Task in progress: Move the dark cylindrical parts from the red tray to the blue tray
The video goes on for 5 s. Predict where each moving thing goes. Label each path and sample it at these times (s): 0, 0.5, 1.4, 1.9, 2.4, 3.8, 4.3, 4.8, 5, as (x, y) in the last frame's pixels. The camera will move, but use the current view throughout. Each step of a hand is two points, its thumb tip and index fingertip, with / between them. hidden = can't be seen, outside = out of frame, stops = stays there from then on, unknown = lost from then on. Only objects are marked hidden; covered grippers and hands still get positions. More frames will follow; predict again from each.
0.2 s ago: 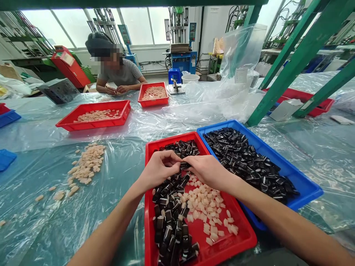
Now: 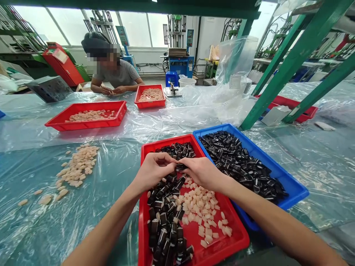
dark cylindrical part: (180, 167) (195, 145) (235, 143) hidden hidden hidden hidden hidden hidden
left hand: (177, 166)/(178, 166) (183, 163)/(183, 164) (165, 162)/(172, 159) (155, 159)/(165, 159) (157, 158)/(165, 158) unknown
right hand: (184, 170)/(180, 166) (196, 148)/(189, 143) (237, 150)/(231, 146) (187, 157)/(180, 154) (185, 154)/(181, 152) (178, 163)/(176, 161) (179, 160)/(178, 158) (179, 162)/(178, 158) (180, 164)/(182, 165)

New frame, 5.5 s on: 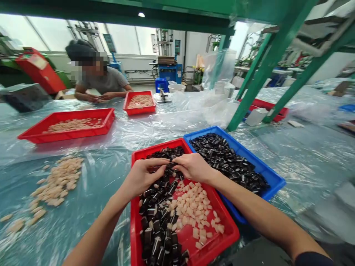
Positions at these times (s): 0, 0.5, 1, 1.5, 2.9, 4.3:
left hand: (166, 167)/(171, 164) (166, 166)/(169, 162) (165, 168)/(172, 164) (164, 165)/(171, 163) (162, 169)/(168, 165) (146, 170)/(156, 167)
right hand: (173, 168)/(173, 166) (172, 166)/(170, 163) (175, 167)/(172, 168) (175, 168)/(170, 170) (177, 168)/(169, 168) (186, 159)/(180, 155)

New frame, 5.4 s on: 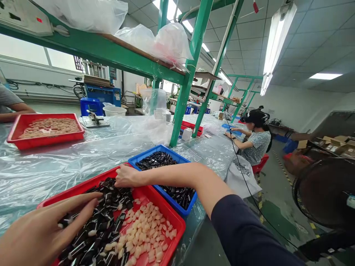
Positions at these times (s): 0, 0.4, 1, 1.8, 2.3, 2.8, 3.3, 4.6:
dark cylindrical part: hidden hidden hidden (117, 198) (118, 202) (117, 203) (125, 179) (121, 192)
right hand: (121, 180)/(126, 183) (121, 181)/(126, 182) (120, 183)/(122, 182) (113, 206)/(107, 206) (119, 207)/(123, 211) (122, 202)/(121, 208) (124, 183)/(123, 189) (120, 195)/(121, 200)

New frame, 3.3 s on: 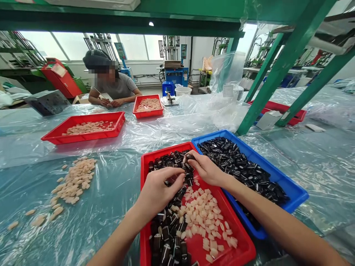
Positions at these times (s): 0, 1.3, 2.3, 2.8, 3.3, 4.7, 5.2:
dark cylindrical part: (190, 157) (186, 168) (177, 163) (185, 161) (231, 146) hidden hidden
right hand: (189, 161)/(188, 165) (185, 170)/(186, 174) (179, 168)/(177, 164) (184, 163)/(182, 160) (231, 151)/(229, 149) (188, 160)/(185, 160) (178, 173)/(170, 169)

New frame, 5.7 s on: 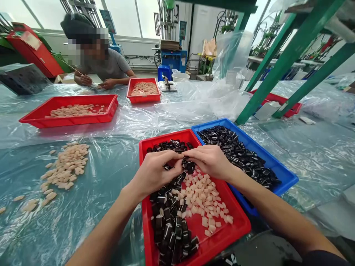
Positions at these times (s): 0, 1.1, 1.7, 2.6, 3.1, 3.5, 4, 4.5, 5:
dark cylindrical part: (185, 158) (195, 144) hidden hidden hidden hidden hidden hidden hidden
dark cylindrical part: hidden hidden hidden (181, 156) (184, 162) (185, 155) (185, 159) (188, 150) (184, 160)
left hand: (180, 162)/(184, 161) (184, 160)/(188, 161) (182, 174)/(183, 175) (183, 158)/(181, 152) (186, 166)/(184, 159) (179, 156)/(182, 154) (179, 162)/(179, 165) (179, 154)/(179, 156) (180, 158)/(186, 156)
right hand: (190, 157)/(183, 157) (199, 146)/(192, 142) (197, 164)/(199, 164) (184, 163)/(177, 161) (184, 173)/(182, 171) (184, 159)/(179, 156) (185, 162)/(180, 157) (187, 155)/(182, 155) (183, 164)/(177, 159)

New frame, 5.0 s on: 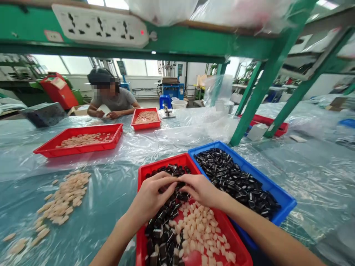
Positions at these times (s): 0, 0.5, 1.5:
dark cylindrical part: (180, 184) (178, 184) (194, 194)
left hand: (176, 182)/(181, 180) (177, 185)/(179, 181) (185, 192)/(187, 192)
right hand: (180, 188)/(174, 183) (178, 189)/(174, 182) (197, 196)/(189, 190)

